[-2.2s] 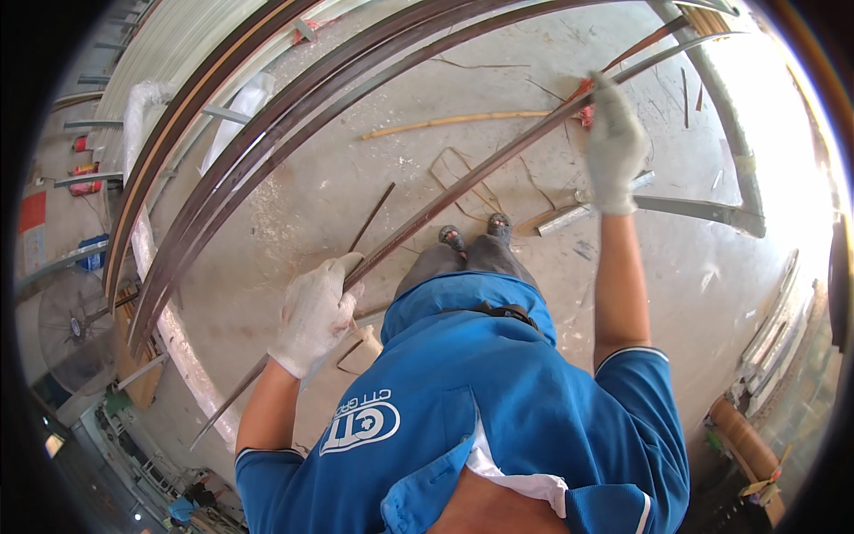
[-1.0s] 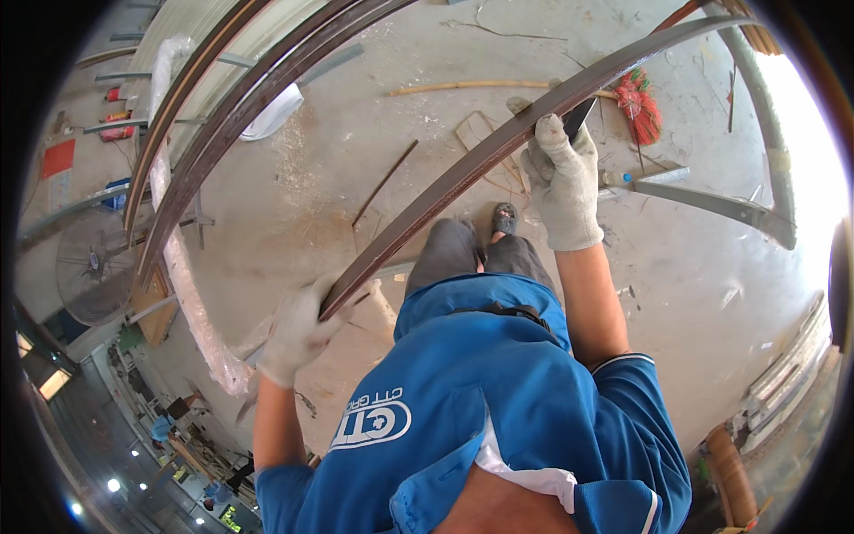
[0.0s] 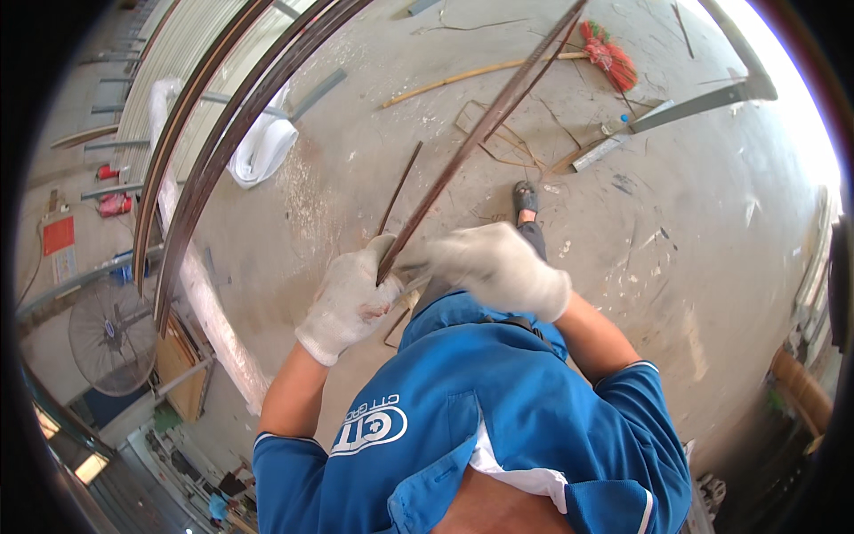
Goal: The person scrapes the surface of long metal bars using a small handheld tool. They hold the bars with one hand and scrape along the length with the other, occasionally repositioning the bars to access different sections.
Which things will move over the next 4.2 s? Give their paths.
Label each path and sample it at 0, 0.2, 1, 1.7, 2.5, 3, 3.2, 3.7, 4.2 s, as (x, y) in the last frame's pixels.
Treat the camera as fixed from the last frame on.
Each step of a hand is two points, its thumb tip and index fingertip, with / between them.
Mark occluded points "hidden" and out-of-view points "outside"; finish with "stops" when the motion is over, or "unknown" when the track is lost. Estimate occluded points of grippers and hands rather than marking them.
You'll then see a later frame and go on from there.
long dark brown wood-grain bar: (478, 136) (488, 117) (481, 135) (485, 122) (504, 74) (506, 72) (507, 75) (494, 77) (493, 79)
small black scraper blade: (577, 109) (575, 134) (461, 232) (564, 159) (558, 49) (611, 33) (601, 42) (598, 48) (590, 35)
left hand: (414, 268)/(399, 247) (413, 267)/(391, 242) (424, 281)/(399, 250) (426, 290)/(412, 277) (416, 281)/(383, 256) (402, 293)/(361, 266) (406, 298)/(362, 272) (401, 302)/(355, 275) (409, 305)/(373, 294)
right hand: (455, 275)/(412, 263) (557, 145)/(557, 134) (438, 236)/(443, 232) (531, 161)/(537, 146) (529, 45)/(528, 55) (595, 26)/(582, 25) (584, 38)/(572, 38) (582, 44)/(565, 44) (597, 39)/(584, 36)

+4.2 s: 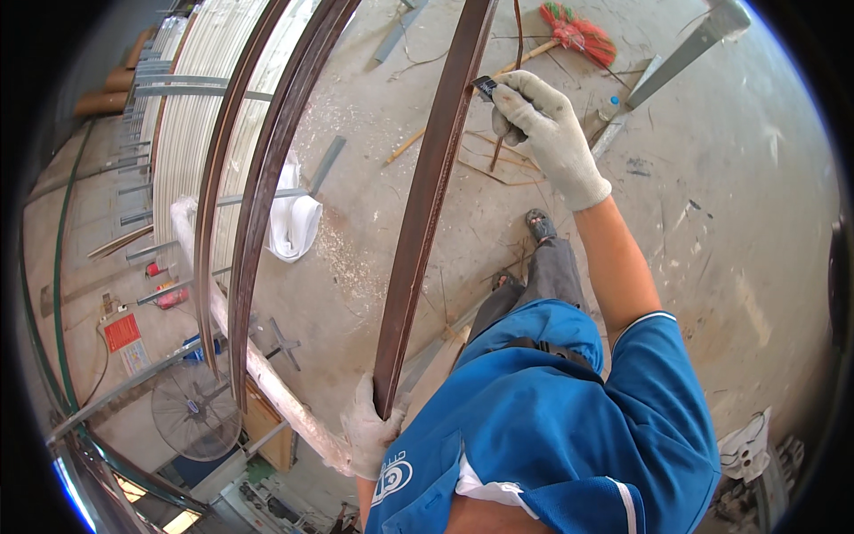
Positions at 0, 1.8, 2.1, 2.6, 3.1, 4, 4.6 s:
long dark brown wood-grain bar: (435, 160) (433, 173) (432, 168) (428, 174) (437, 177) (432, 180) (432, 183)
small black scraper blade: (490, 89) (461, 98) (461, 96) (446, 116) (467, 93) (464, 94) (453, 116)
left hand: (408, 393)/(381, 387) (395, 393)/(373, 382) (394, 387)/(374, 377) (394, 386)/(374, 377) (401, 389)/(379, 375) (395, 385)/(376, 373) (390, 381)/(372, 373)
right hand: (497, 94)/(486, 93) (461, 99)/(462, 94) (465, 96)/(463, 90) (449, 110)/(447, 102) (468, 94)/(469, 84) (467, 100)/(465, 101) (457, 120)/(453, 114)

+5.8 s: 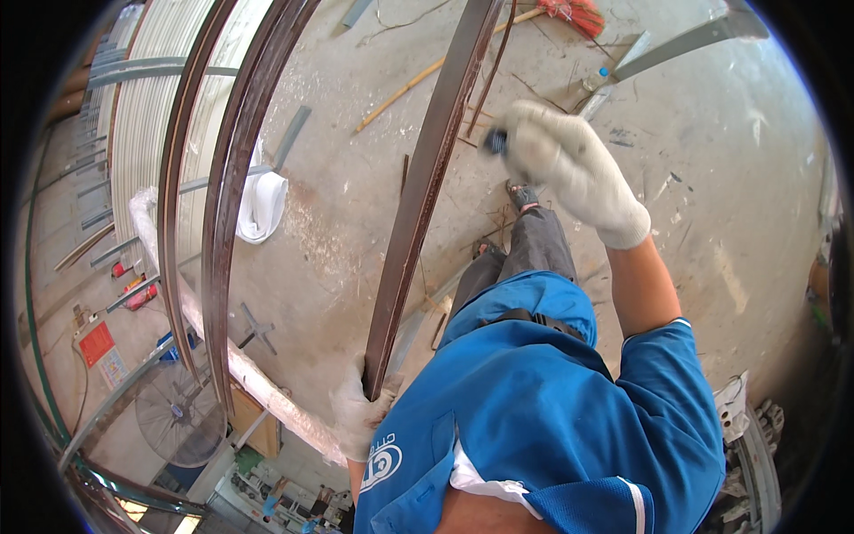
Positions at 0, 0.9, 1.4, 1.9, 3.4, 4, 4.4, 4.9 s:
small black scraper blade: (495, 140) (501, 70) (494, 68) (507, 73) (506, 63) (521, 76) (533, 71) (556, 60)
right hand: (502, 153)/(489, 143) (502, 82)/(495, 73) (497, 81)/(488, 74) (508, 87)/(500, 80) (508, 74)/(499, 62) (503, 84)/(498, 76) (504, 75)/(489, 70) (506, 71)/(493, 70)

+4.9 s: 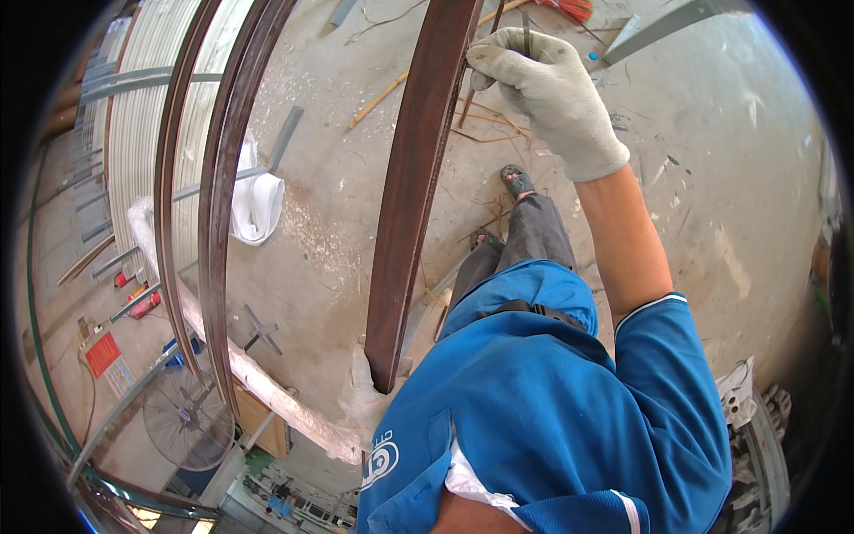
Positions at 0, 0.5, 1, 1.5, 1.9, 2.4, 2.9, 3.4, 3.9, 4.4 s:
long dark brown wood-grain bar: (414, 160) (420, 160) (433, 160) (445, 141) (455, 132) (457, 133) (468, 139) (468, 143) (476, 139) (477, 140)
small black scraper blade: (527, 40) (541, 43) (516, 43) (528, 57) (526, 53) (531, 55) (549, 65) (551, 60) (552, 48) (546, 46)
left hand: (406, 370)/(376, 348) (406, 365)/(370, 342) (428, 371)/(381, 346) (454, 319)/(397, 268) (467, 319)/(413, 268) (467, 317)/(413, 267) (478, 329)/(441, 274) (478, 329)/(441, 276) (485, 322)/(451, 274) (483, 319)/(454, 279)
right hand: (475, 55)/(464, 55) (492, 57)/(476, 52) (478, 47)/(469, 57) (495, 40)/(470, 54) (501, 53)/(472, 45) (499, 52)/(468, 34) (507, 69)/(486, 34) (505, 71)/(489, 36) (522, 45)/(498, 34) (500, 51)/(485, 25)

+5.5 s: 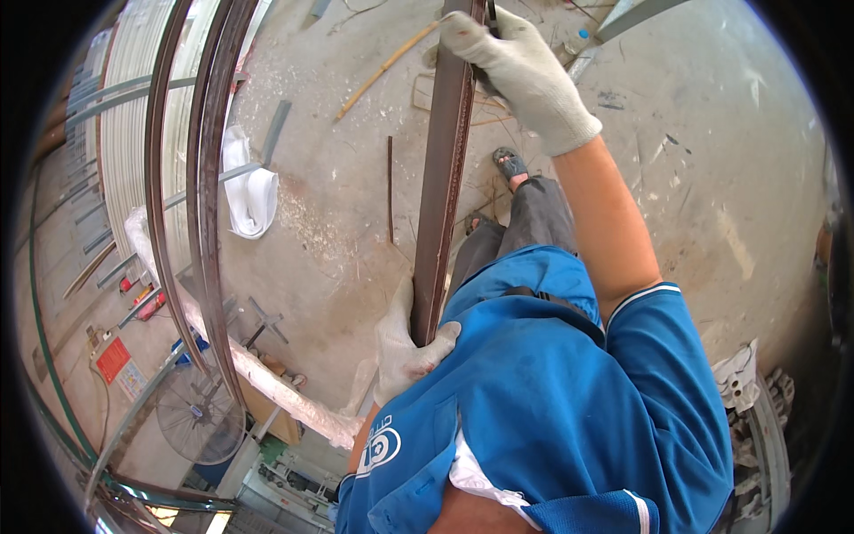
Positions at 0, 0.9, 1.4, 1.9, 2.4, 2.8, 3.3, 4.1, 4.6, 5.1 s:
long dark brown wood-grain bar: (446, 147) (448, 148) (442, 149) (429, 150) (424, 152) stops
small black scraper blade: (491, 24) (509, 109) (536, 21) (561, 53) (541, 74) (500, 90) (545, 91) (521, 73) (536, 67) (496, 79)
left hand: (458, 322)/(426, 280) (463, 336)/(427, 278) (463, 330)/(423, 279) (450, 318)/(399, 273) (448, 318)/(398, 268) (447, 317)/(394, 272) (442, 316)/(394, 270) (444, 315)/(390, 271) (449, 314)/(389, 266) (449, 310)/(389, 259)
right hand: (433, 28)/(441, 14) (502, 54)/(512, 34) (485, 49)/(486, 45) (506, 79)/(487, 63) (490, 73)/(481, 51) (487, 71)/(476, 47) (489, 96)/(495, 72) (480, 71)/(476, 65) (489, 60)/(483, 41) (475, 76)/(471, 53)

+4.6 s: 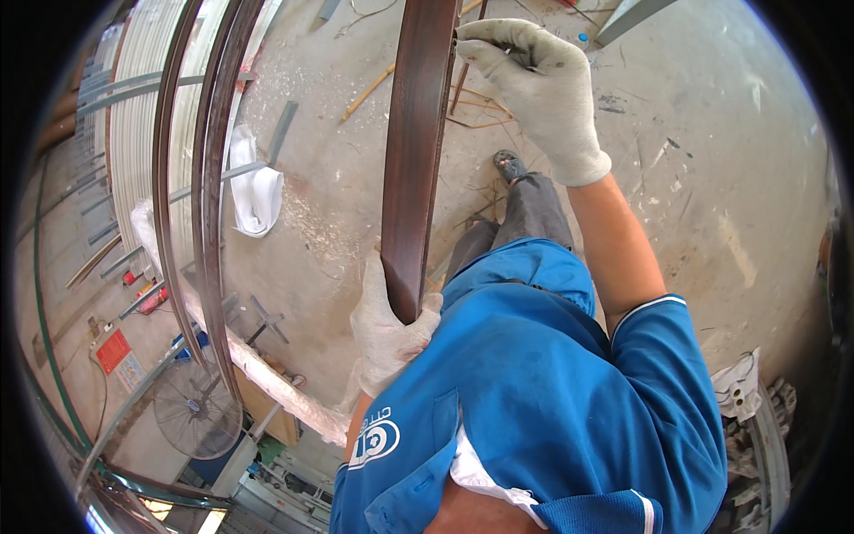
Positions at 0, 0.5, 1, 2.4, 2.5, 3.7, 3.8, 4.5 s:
small black scraper blade: (515, 55) (478, 67) (513, 66) (500, 70) (501, 64) (528, 53) (525, 51) (505, 51)
left hand: (437, 301)/(379, 253) (436, 296)/(380, 245) (436, 295)/(382, 241) (415, 283)/(364, 243) (415, 281)/(364, 241) (427, 277)/(374, 237) stops
right hand: (471, 50)/(465, 33) (458, 66)/(453, 44) (462, 57)/(460, 46) (452, 61)/(451, 58) (454, 60)/(453, 58) (475, 53)/(467, 53) (469, 51)/(462, 49) (460, 62)/(454, 61)

